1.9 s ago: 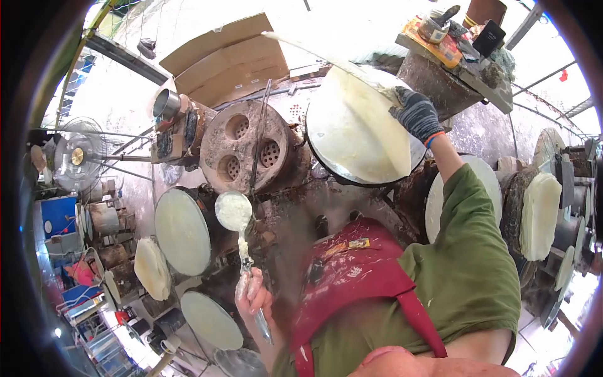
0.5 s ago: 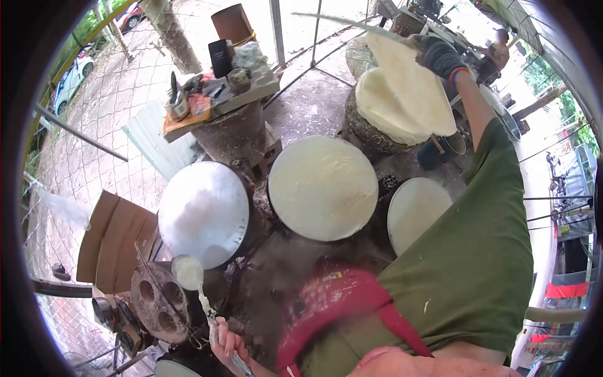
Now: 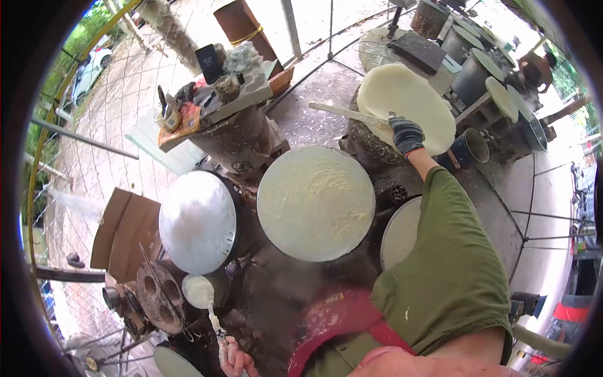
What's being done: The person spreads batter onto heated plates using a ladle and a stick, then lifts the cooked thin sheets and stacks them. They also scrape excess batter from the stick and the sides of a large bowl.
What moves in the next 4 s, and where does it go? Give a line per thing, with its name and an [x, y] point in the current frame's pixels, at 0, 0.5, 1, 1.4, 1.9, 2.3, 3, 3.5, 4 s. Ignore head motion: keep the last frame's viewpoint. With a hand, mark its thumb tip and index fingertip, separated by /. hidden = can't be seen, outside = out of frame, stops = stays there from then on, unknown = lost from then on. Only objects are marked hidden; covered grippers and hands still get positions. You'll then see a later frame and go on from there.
metal ladle: [212, 316] [215, 365] outside outside outside outside outside outside [176, 240]
flat wooden spreading stick: [353, 114] [317, 130] outside outside outside outside outside [286, 321] [225, 215]
left hand: [218, 348]/[228, 341] outside outside outside outside outside outside outside [180, 245]/[187, 246]
right hand: [400, 123]/[395, 114] [352, 162]/[357, 147] outside outside outside outside outside [334, 340]/[330, 333] [264, 254]/[266, 243]

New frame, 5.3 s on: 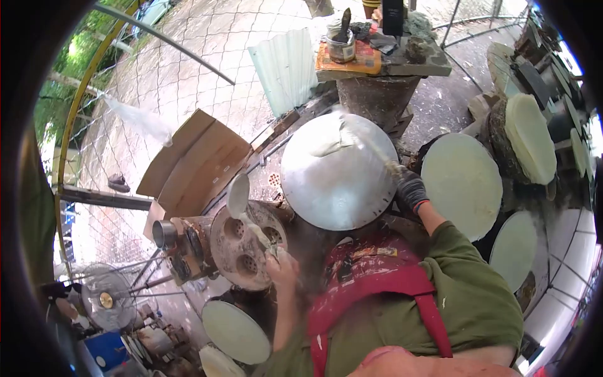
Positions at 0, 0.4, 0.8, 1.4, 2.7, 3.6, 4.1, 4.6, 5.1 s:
metal ladle: [252, 224] [267, 234] [271, 240] [281, 249] [259, 257] [289, 281] [310, 270] [309, 273] [330, 268]
flat wooden spreading stick: [371, 147] [358, 136] [349, 142] [334, 176] [315, 208] [350, 214] [370, 187] [338, 153] [395, 174]
left hand: [282, 248]/[286, 248] [287, 257]/[291, 258] [296, 259]/[298, 261] [301, 268]/[303, 271] [279, 287]/[280, 284] [311, 302]/[314, 300] [331, 291]/[334, 290] [332, 296]/[335, 295] [349, 289]/[353, 289]
right hand: [385, 177]/[384, 169] [381, 167]/[381, 159] [379, 158]/[373, 153] [378, 166]/[373, 163] [324, 234]/[321, 236] [381, 233]/[385, 229] [400, 210]/[403, 208] [380, 178]/[382, 164] [410, 201]/[405, 199]

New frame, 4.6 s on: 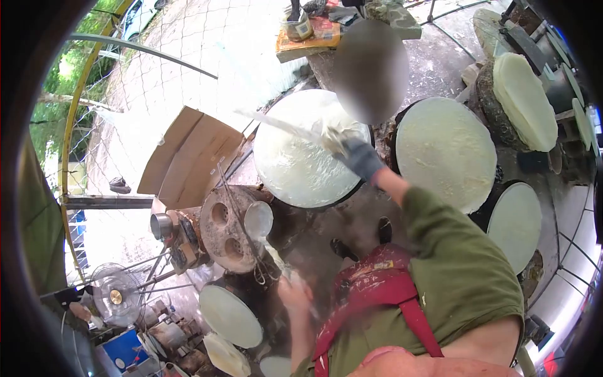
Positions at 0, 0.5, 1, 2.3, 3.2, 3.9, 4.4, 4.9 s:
metal ladle: [270, 250] [286, 243] [287, 148] [245, 181] [424, 183] [420, 181] [379, 166] [449, 161]
flat wooden spreading stick: [292, 128] [362, 143] [346, 157] [312, 194] [498, 214] [479, 107] [527, 79] hidden
thin cooked pancake sheet: [446, 155] [446, 155] [446, 155] [446, 155] [446, 155] [442, 157] [474, 158] [579, 135]
left hand: [294, 273]/[298, 273] [307, 266]/[313, 265] [291, 161]/[293, 166] [238, 189]/[249, 195] [395, 203]/[414, 214] [399, 216]/[419, 219] [357, 193]/[375, 201] [430, 186]/[445, 194]
right hand: [339, 148]/[342, 134] [381, 171]/[377, 170] [385, 189]/[385, 185] [333, 227]/[339, 224] [493, 248]/[499, 243] [495, 156]/[498, 139] [539, 152]/[535, 136] unknown

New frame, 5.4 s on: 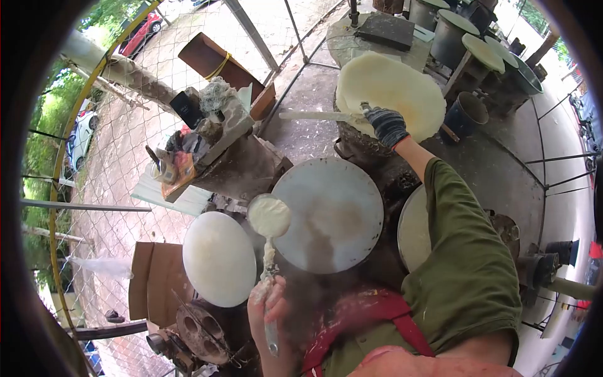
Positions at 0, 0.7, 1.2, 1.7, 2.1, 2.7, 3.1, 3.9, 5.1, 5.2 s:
metal ladle: [269, 254] [344, 207] [246, 195] [248, 235] [248, 254] [261, 274] [263, 284] [280, 269] [230, 324] [233, 325]
flat wooden spreading stick: [325, 117] [379, 185] [347, 208] [361, 212] [357, 200] [338, 208] [324, 213] [326, 235] [300, 253] [337, 245]
left hand: [264, 282]/[280, 281] [347, 227]/[342, 223] [271, 222]/[263, 213] [256, 265]/[255, 266] [260, 285]/[259, 285] [276, 295]/[277, 299] [277, 302]/[278, 305] [285, 298]/[280, 297] [247, 344]/[248, 343] [251, 345]/[251, 344]
right hand: [375, 116]/[367, 105] [394, 226]/[403, 208] [354, 249]/[359, 244] [359, 242]/[364, 237] [363, 228]/[365, 223] [363, 224]/[361, 216] [362, 217]/[359, 212] [370, 236]/[369, 234] [316, 285]/[321, 283] [335, 274]/[340, 270]

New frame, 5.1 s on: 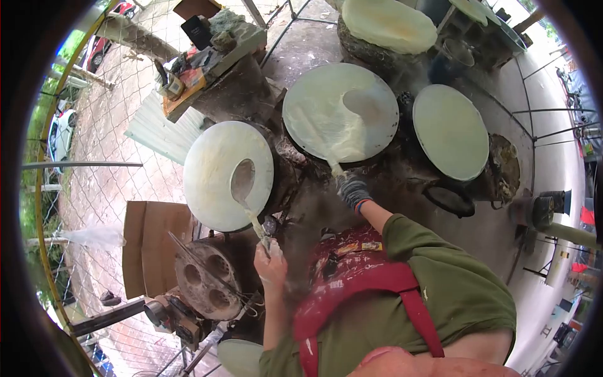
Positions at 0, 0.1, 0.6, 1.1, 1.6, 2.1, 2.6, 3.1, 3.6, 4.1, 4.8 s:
metal ladle: [252, 216] [256, 215] [297, 198] [323, 182] [317, 198] [336, 172] [343, 106] [351, 121] [337, 155] outside outside
flat wooden spreading stick: [321, 143] [357, 138] [376, 115] [381, 118] [373, 53] [398, 113] [385, 118] [375, 127] [356, 140] [307, 286] outside
left hand: [275, 243]/[276, 243] [280, 242]/[281, 242] [324, 225]/[325, 226] [350, 211]/[350, 212] [347, 224]/[346, 226] [362, 201]/[362, 204] [352, 118]/[352, 124] [356, 127]/[361, 128] [336, 189]/[352, 185] outside outside
right hand: [342, 178]/[345, 177] [358, 169]/[362, 166] [393, 145]/[396, 148] [402, 137]/[404, 136] [378, 78]/[380, 76] [410, 141]/[406, 140] [415, 141]/[412, 142] [394, 157]/[390, 159] [401, 156]/[398, 150] [359, 276]/[353, 267] outside/[307, 372]

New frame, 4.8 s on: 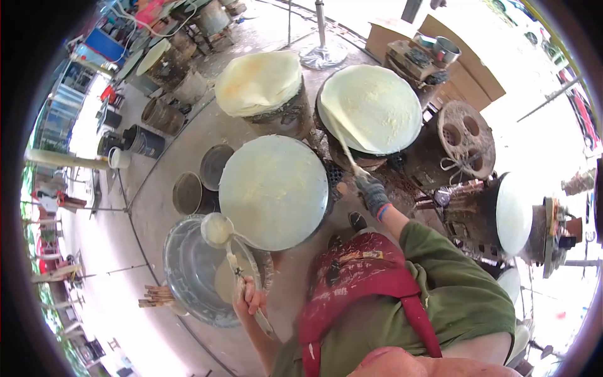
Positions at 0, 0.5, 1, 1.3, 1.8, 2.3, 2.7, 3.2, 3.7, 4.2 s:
metal ladle: [232, 260] [255, 279] [241, 265] [225, 269] [228, 280] [222, 275] [207, 295] [210, 307] [227, 306] [239, 285]
flat wooden spreading stick: [343, 142] [294, 92] [365, 24] [288, 34] outside [286, 41] [264, 71] [229, 279] [234, 305] [239, 299]
thin cooked pancake sheet: [371, 108] [370, 106] [405, 84] [393, 54] [230, 64] [255, 82] [254, 88] stops
left hand: [236, 283]/[248, 280] [268, 303]/[274, 294] [249, 289]/[257, 282] [232, 290]/[240, 284] [241, 295]/[245, 290] [238, 293]/[238, 285] [215, 306]/[218, 301] [217, 307]/[219, 309] [230, 316]/[233, 321] [242, 296]/[243, 295]
right hand: [354, 179]/[360, 172] [330, 110]/[331, 101] [401, 54]/[398, 38] [353, 29]/[337, 16] [251, 12]/[252, 10] [288, 67]/[295, 62] [282, 99]/[280, 90] [242, 286]/[245, 289] [249, 315]/[253, 317] [247, 307]/[247, 312]

